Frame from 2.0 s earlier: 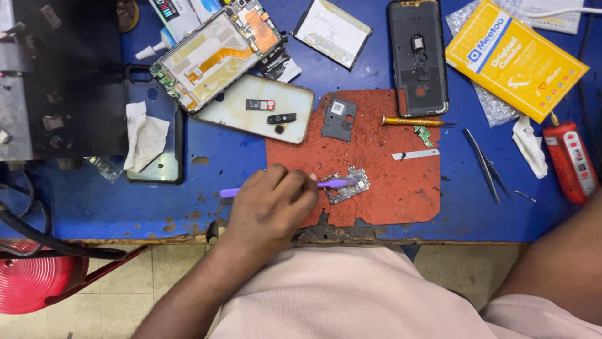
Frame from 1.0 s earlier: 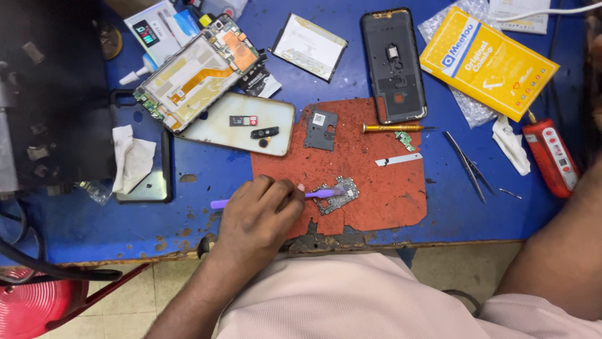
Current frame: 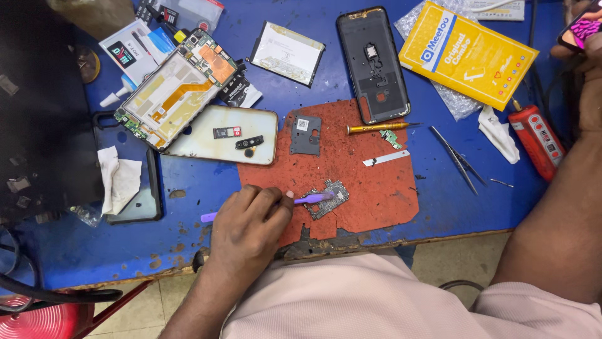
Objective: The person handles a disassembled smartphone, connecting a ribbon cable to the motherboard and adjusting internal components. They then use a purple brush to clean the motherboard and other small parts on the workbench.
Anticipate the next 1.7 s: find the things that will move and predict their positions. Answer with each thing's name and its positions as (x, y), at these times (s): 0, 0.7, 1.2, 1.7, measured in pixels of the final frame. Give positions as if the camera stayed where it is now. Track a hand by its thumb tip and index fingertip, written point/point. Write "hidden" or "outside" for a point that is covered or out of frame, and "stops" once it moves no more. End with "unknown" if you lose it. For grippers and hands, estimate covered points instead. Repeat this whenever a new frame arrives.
right hand: (590, 38)/(580, 29) (601, 51)/(578, 44) unknown

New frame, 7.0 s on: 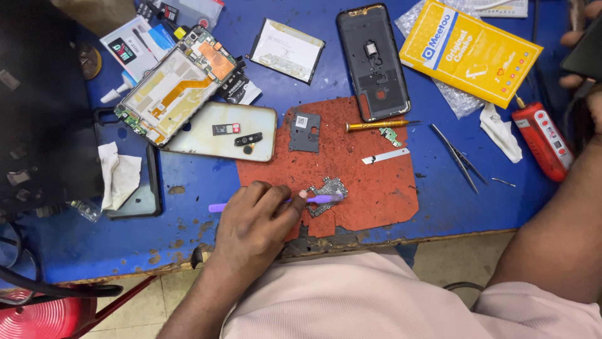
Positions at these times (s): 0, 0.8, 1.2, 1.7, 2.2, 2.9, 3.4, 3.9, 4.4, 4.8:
smartphone with lit screen: (588, 52) outside (590, 20) (568, 23) (557, 27) stops
yellow Meetoo box: (470, 53) (470, 53) (470, 53) (491, 41) (494, 34) (495, 39) stops
right hand: (597, 52)/(595, 29) outside (582, 56)/(568, 28) (559, 71)/(565, 71) (570, 71)/(599, 44) (546, 65)/(582, 35) (551, 56)/(572, 32) outside/(589, 47) (584, 52)/(564, 47) (587, 51)/(566, 45)

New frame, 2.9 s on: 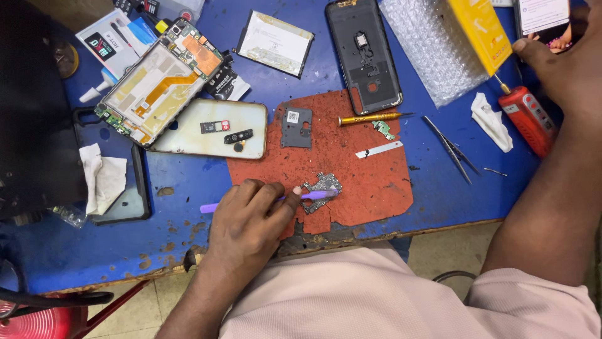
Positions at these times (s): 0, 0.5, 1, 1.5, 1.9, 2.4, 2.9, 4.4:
right hand: (531, 56)/(564, 26) (536, 47)/(555, 23) (585, 34)/(571, 37) (567, 42)/(548, 37) (570, 41)/(550, 36) (574, 41)/(555, 37) (595, 41)/(568, 42) (588, 39)/(571, 41)

